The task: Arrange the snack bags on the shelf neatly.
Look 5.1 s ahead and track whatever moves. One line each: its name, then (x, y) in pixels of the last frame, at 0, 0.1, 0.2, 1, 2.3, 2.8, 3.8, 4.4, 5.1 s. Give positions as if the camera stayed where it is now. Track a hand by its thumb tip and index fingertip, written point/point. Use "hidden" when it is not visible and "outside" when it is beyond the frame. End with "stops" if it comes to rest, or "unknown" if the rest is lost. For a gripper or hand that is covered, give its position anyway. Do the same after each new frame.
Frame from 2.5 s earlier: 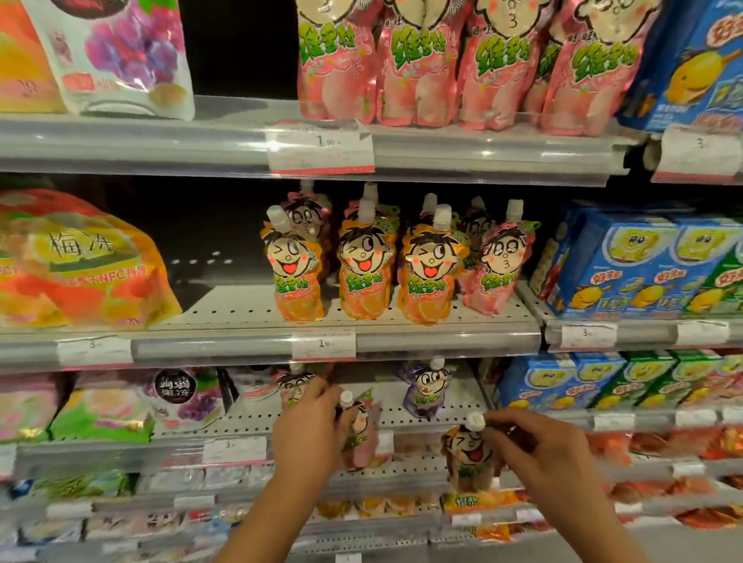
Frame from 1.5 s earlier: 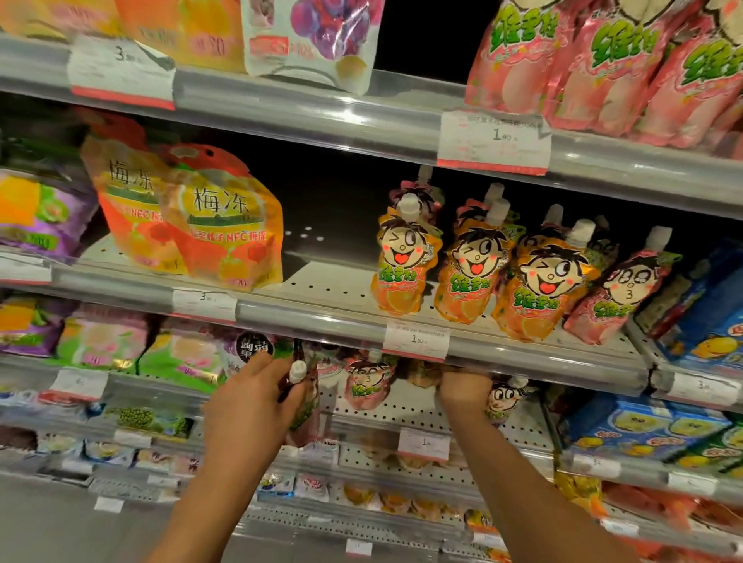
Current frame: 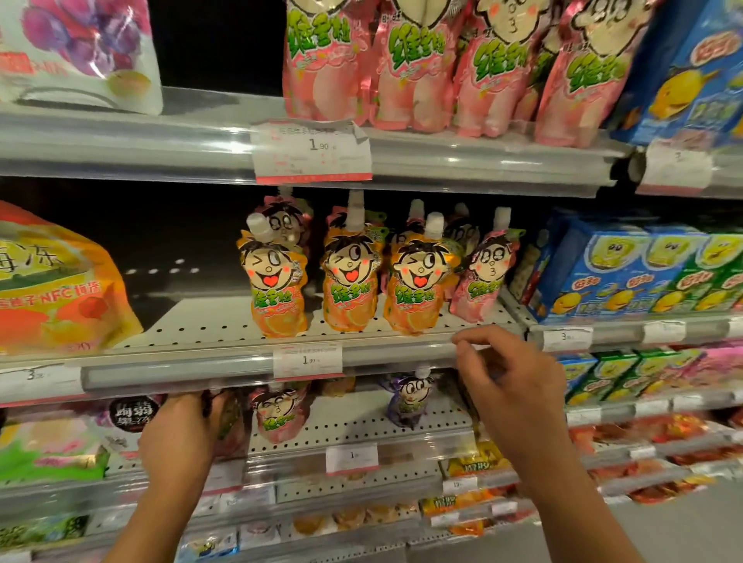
pink jelly drink pouch: (230, 423) (231, 422) (228, 423) hidden hidden hidden (213, 417) stops
pink jelly drink pouch: (280, 412) (280, 412) (280, 412) (280, 412) (280, 412) (280, 412) (280, 412) (276, 453) (415, 306)
orange jelly drink pouch: (418, 283) (418, 283) (418, 283) (419, 292) (342, 412) stops
left hand: (223, 405)/(204, 430) (228, 410)/(206, 428) (229, 415)/(207, 420) (232, 437)/(220, 392) (258, 432)/(245, 373) (258, 431)/(245, 374) (269, 431)/(247, 387) (256, 445)/(256, 433) (403, 268)/(402, 249)
right hand: (463, 348)/(455, 344) (474, 332)/(466, 326) (484, 309)/(478, 308) (440, 266)/(443, 258) (358, 396)/(358, 400) (357, 393)/(360, 382) (407, 410)/(414, 354) (409, 422)/(412, 354) (481, 407)/(487, 348)

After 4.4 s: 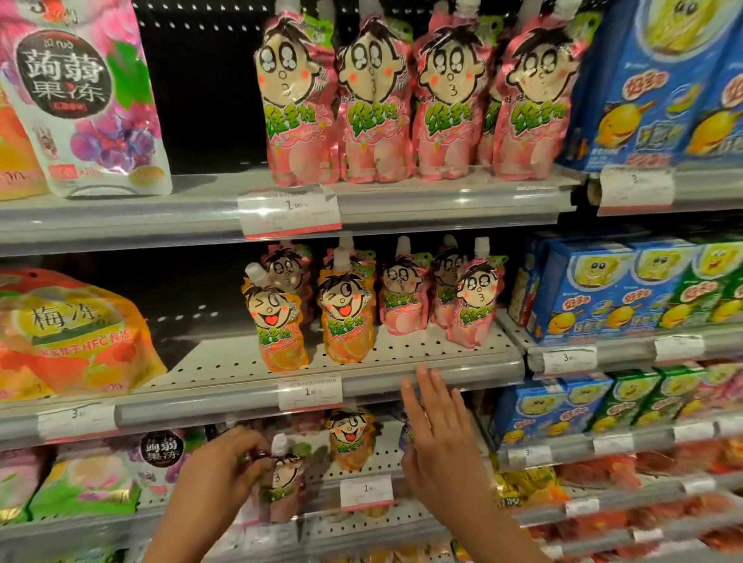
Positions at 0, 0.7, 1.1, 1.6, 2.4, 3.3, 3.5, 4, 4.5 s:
pink jelly drink pouch: (283, 483) (396, 334) (411, 306) (421, 313) (415, 312) stops
orange jelly drink pouch: (346, 315) (346, 315) (346, 315) (346, 315) (346, 315) (371, 328) (419, 399) (481, 438) (463, 427)
left hand: (266, 475)/(263, 463) (382, 301)/(381, 283) (396, 277)/(393, 263) (408, 282)/(403, 269) (314, 465)/(302, 409) (312, 479)/(303, 407) (309, 473)/(301, 404) (313, 469)/(301, 408) (309, 483)/(301, 406)
right hand: (413, 451)/(411, 381) (486, 433)/(485, 373) (479, 438)/(483, 373) (476, 439)/(483, 372) (451, 393)/(455, 363) (383, 304)/(390, 298) (433, 366)/(436, 361) (491, 420)/(504, 429) (475, 414)/(480, 401)

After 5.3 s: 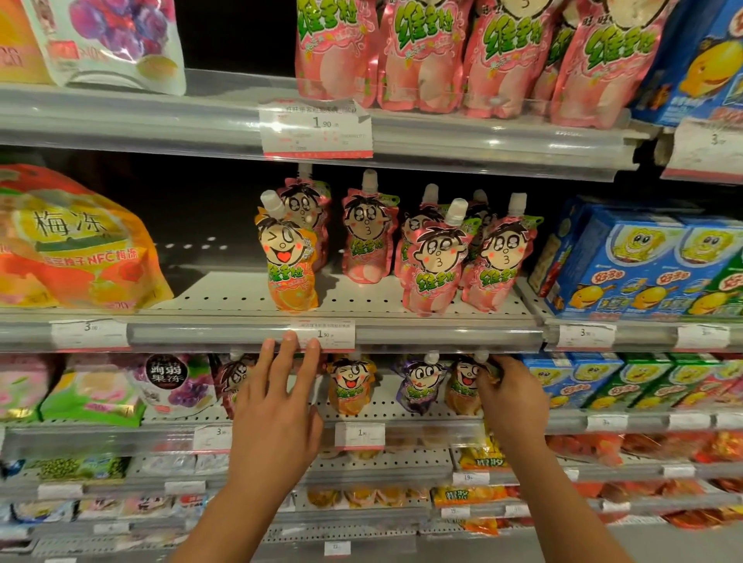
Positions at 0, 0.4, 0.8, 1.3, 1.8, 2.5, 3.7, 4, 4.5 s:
orange jelly drink pouch: (467, 385) (443, 384) stops
orange jelly drink pouch: (289, 261) (289, 261) (289, 261) (289, 261) (289, 261) (289, 261) (289, 261) (288, 258) (391, 339)
pink jelly drink pouch: hidden hidden hidden hidden hidden (309, 375) (240, 427) (222, 425) (214, 371)
left hand: (310, 416)/(307, 347) (310, 406)/(299, 346) (318, 404)/(303, 360) (298, 373)/(296, 375) (313, 356)/(312, 351) (296, 365)/(295, 381) (239, 437)/(232, 436) (221, 430)/(211, 432) (204, 365)/(199, 362)
right hand: (483, 371)/(491, 362) (465, 393)/(473, 353) (448, 392)/(466, 339) (449, 396)/(466, 337) (448, 396)/(465, 337) (448, 397)/(466, 339) (307, 263)/(312, 245) (294, 233)/(315, 220) (412, 304)/(413, 313)

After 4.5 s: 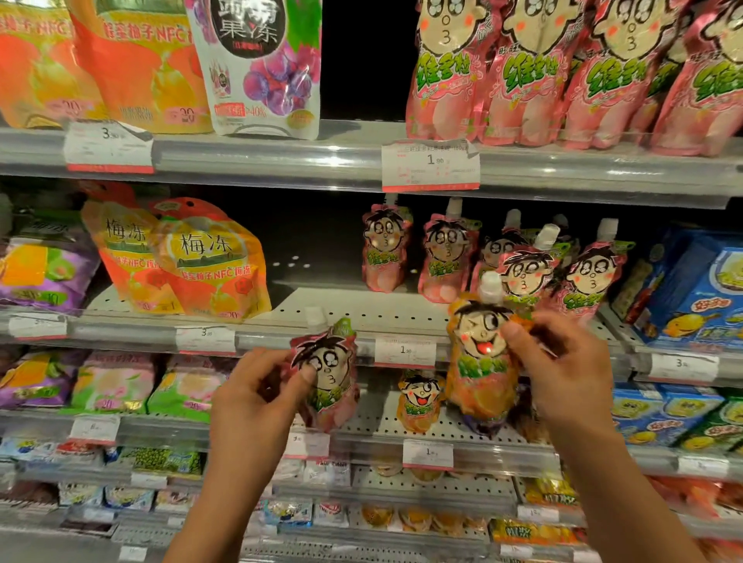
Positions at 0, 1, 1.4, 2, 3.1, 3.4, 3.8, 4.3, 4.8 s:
pink jelly drink pouch: (319, 396) (319, 396) (319, 396) (319, 396) (313, 422) (314, 427) (320, 298) (367, 272) (378, 276)
orange jelly drink pouch: (482, 358) (594, 427) (560, 417) (574, 430) (541, 432) (533, 429) (534, 435) (563, 449) (561, 455)
pink jelly drink pouch: (326, 377) (447, 279) stops
left hand: (312, 372)/(308, 369) (434, 266)/(434, 272) (439, 264)/(437, 260) (339, 343)/(345, 345) (304, 417)/(303, 423) (303, 409)/(297, 425) (294, 286)/(301, 290) (341, 249)/(347, 258) (351, 255)/(358, 260)
right hand: (506, 325)/(507, 333) (626, 401)/(637, 406) (588, 395)/(593, 402) (605, 411)/(606, 410) (561, 412)/(564, 412) (552, 406)/(556, 407) (556, 414)/(557, 413) (585, 432)/(586, 429) (578, 438)/(581, 436)

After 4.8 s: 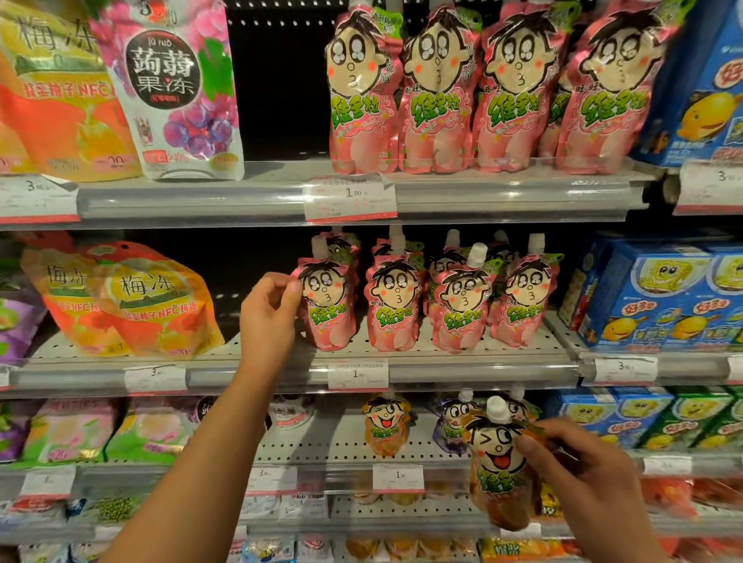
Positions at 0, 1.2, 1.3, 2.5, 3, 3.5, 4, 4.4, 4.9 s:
orange jelly drink pouch: (519, 410) (519, 410) (519, 410) (519, 410) (519, 410) (519, 410) (505, 423) (513, 464) (390, 510)
orange jelly drink pouch: (503, 469) (415, 477) (409, 483) (339, 407) stops
left hand: (297, 284)/(304, 288) (405, 471)/(395, 471) (396, 478)/(384, 488) (321, 400)/(318, 400) (313, 415)/(314, 406) (296, 433)/(290, 394) (299, 428)/(274, 373) (298, 431)/(276, 374) (386, 518)/(373, 454)
right hand: (518, 451)/(518, 448) (430, 447)/(431, 450) (424, 455)/(425, 456) (476, 430)/(500, 365) (478, 432)/(500, 365) (515, 420)/(509, 382) (512, 437)/(514, 422) (525, 456)/(520, 448) (415, 506)/(405, 498)

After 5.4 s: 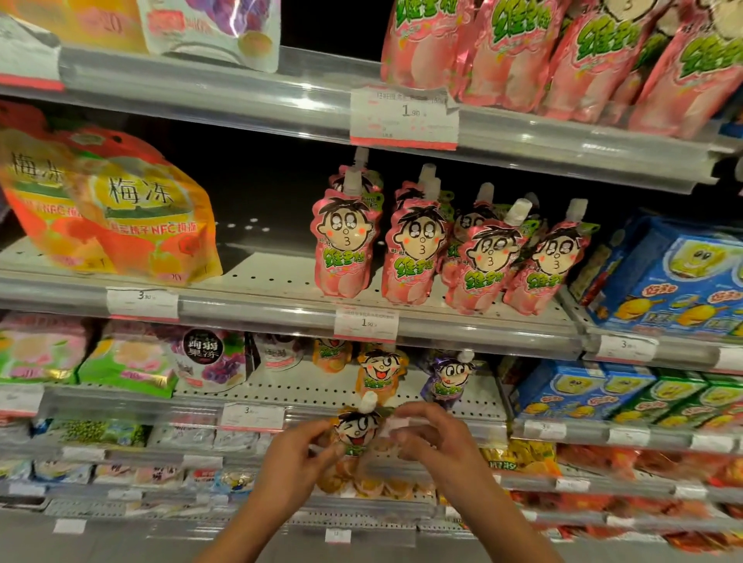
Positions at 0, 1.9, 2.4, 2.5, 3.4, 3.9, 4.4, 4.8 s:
pink jelly drink pouch: (344, 243) (344, 243) (344, 243) (344, 243) (357, 245) (389, 211) stops
orange jelly drink pouch: (353, 442) (344, 368) stops
purple jelly drink pouch: (448, 378) (448, 378) (433, 376) stops
pink jelly drink pouch: (547, 267) (547, 267) (547, 267) (547, 267) (547, 264) (601, 243) stops
left hand: (343, 445)/(333, 450) (286, 366)/(295, 358) (292, 347)/(307, 341) (293, 338)/(304, 336) (360, 258)/(327, 226) (404, 229)/(404, 189) (423, 212)/(406, 222) (409, 203)/(412, 199)
right hand: (398, 431)/(396, 418) (453, 364)/(446, 354) (441, 393)/(439, 384) (457, 392)/(452, 380) (516, 276)/(568, 249) (520, 238)/(546, 200) (492, 222)/(516, 207) (492, 225)/(514, 201)

